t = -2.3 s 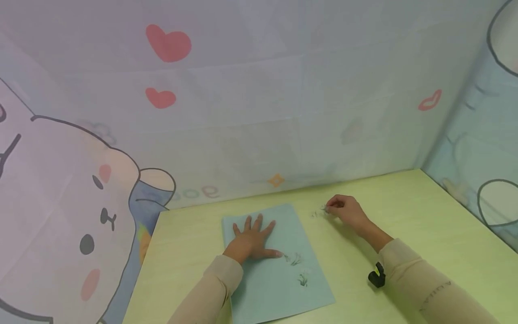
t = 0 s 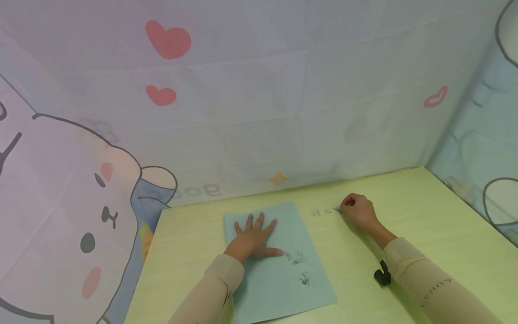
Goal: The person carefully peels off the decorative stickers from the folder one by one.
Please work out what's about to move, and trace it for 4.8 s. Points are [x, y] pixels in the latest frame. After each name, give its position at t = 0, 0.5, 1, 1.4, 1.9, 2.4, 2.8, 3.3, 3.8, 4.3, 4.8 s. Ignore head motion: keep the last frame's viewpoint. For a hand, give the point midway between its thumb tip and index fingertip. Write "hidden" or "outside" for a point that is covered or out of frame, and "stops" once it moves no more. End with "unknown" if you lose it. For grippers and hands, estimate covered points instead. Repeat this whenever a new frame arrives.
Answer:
right hand: [335, 203] [310, 212] [290, 229] [287, 238] [284, 247] stops

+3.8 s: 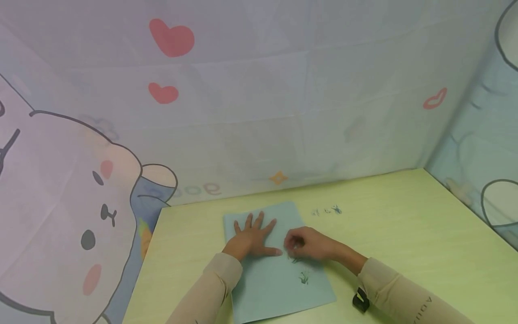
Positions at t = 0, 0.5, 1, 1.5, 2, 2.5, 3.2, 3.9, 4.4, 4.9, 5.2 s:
small slender flower sticker: [288, 254] [288, 253] [289, 253] [288, 253] [289, 252] [289, 252] [287, 252] [312, 217] [331, 204] [344, 206] [344, 207]
right hand: [284, 246] [285, 246] [285, 245] [285, 242] [285, 243] [286, 242] [287, 243] [309, 214] [328, 202] [340, 202] [340, 204]

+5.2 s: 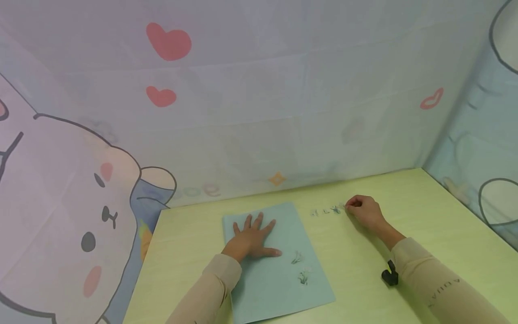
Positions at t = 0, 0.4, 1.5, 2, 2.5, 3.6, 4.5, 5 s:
right hand: [339, 205] [338, 204] [340, 204] [335, 204] [304, 222] [295, 242] stops

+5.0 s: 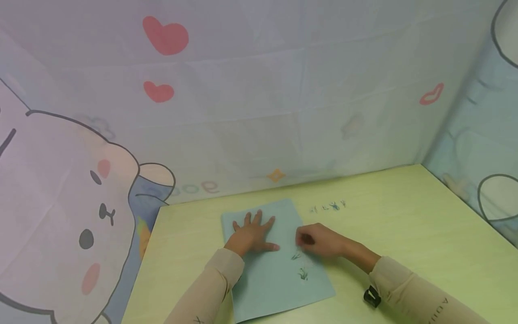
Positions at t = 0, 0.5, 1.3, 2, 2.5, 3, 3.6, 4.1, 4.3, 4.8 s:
white flower sticker with green leaves: [296, 255] [296, 254] [297, 253] [297, 248] [299, 249] [301, 252] [305, 242] [312, 228] [317, 225] [331, 212]
right hand: [296, 241] [296, 242] [297, 241] [297, 237] [298, 241] [297, 240] [303, 232] [311, 218] [315, 214] [328, 204]

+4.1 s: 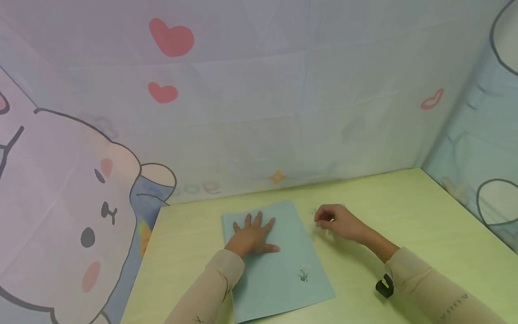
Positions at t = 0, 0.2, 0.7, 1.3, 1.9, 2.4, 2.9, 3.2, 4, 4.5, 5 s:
white flower sticker with green leaves: [312, 229] [317, 227] [331, 214] [348, 203] [353, 204] stops
right hand: [311, 219] [315, 216] [328, 206] [344, 196] [351, 198] [350, 199] [350, 197] [351, 198] [353, 197] [352, 199] [343, 204]

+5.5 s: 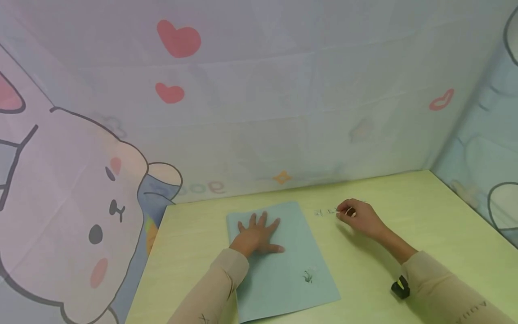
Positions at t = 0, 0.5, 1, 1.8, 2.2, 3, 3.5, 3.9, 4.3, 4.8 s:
right hand: [331, 210] [323, 216] [315, 228] [305, 243] [303, 252] [303, 260] stops

